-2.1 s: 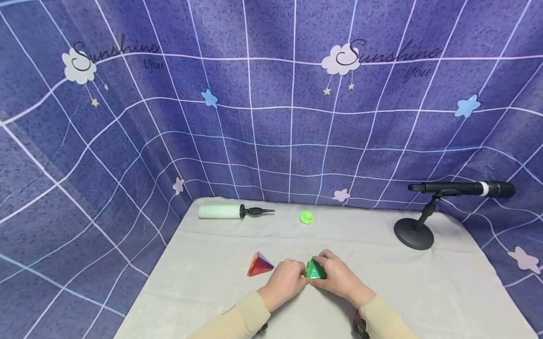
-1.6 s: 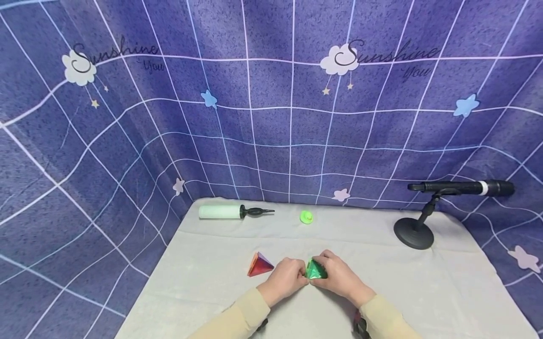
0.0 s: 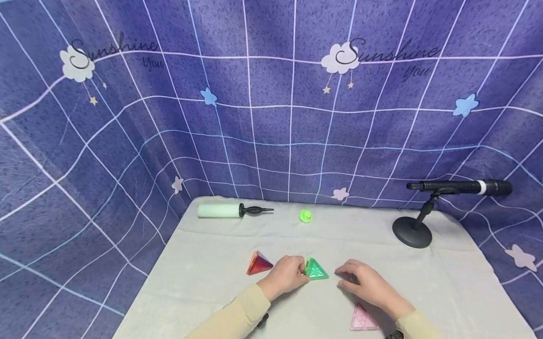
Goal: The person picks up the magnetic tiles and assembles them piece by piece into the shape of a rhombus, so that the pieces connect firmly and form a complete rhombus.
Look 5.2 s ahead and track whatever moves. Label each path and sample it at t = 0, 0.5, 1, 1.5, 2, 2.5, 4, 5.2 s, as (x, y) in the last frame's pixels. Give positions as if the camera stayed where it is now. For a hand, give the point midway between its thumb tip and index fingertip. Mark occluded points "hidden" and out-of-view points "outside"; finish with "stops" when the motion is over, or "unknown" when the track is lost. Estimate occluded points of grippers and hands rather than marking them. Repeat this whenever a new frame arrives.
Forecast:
pink triangular magnetic tile: (363, 320) (363, 320) (363, 320) (363, 320) (363, 320) (362, 319) (361, 310) (353, 290)
right hand: (331, 278) (347, 288) (352, 308) (356, 313) (360, 319) (356, 316) (359, 313) (353, 300)

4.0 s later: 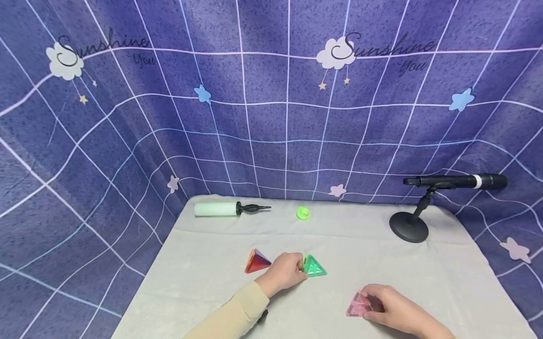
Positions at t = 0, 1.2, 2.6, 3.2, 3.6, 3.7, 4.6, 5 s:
pink triangular magnetic tile: (359, 306) (351, 286) (325, 261) (322, 261) stops
right hand: (357, 309) (351, 295) (324, 268) (319, 268) (319, 270) (318, 270) (315, 269) (313, 266)

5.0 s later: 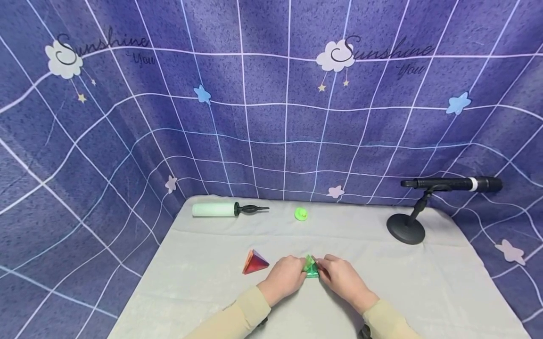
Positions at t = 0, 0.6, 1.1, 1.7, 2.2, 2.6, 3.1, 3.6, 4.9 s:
red and orange magnetic tile pyramid: (254, 263) (254, 263) (254, 263) (254, 263) (254, 263) (254, 263) (254, 263) (255, 265) (270, 268)
left hand: (298, 273) (299, 273) (298, 273) (288, 250) (256, 234) (249, 246) (247, 255) (245, 258) (258, 266)

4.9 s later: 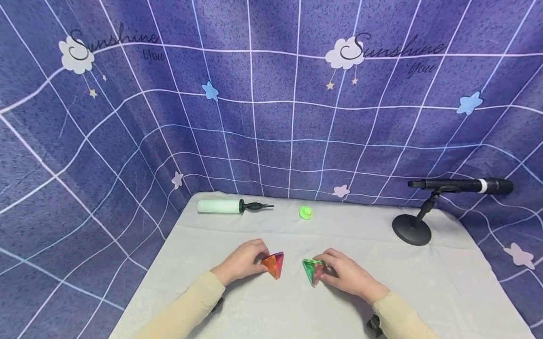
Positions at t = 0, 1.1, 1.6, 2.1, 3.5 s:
green magnetic tile assembly: (311, 270) (304, 268) (303, 267) (303, 267) (300, 264)
pink triangular magnetic tile: (318, 273) (310, 272) (307, 271) (306, 271) (302, 270)
red and orange magnetic tile pyramid: (274, 265) (286, 266) stops
left hand: (262, 263) (276, 265) stops
right hand: (311, 268) (304, 267) (303, 267) (302, 267) (299, 263)

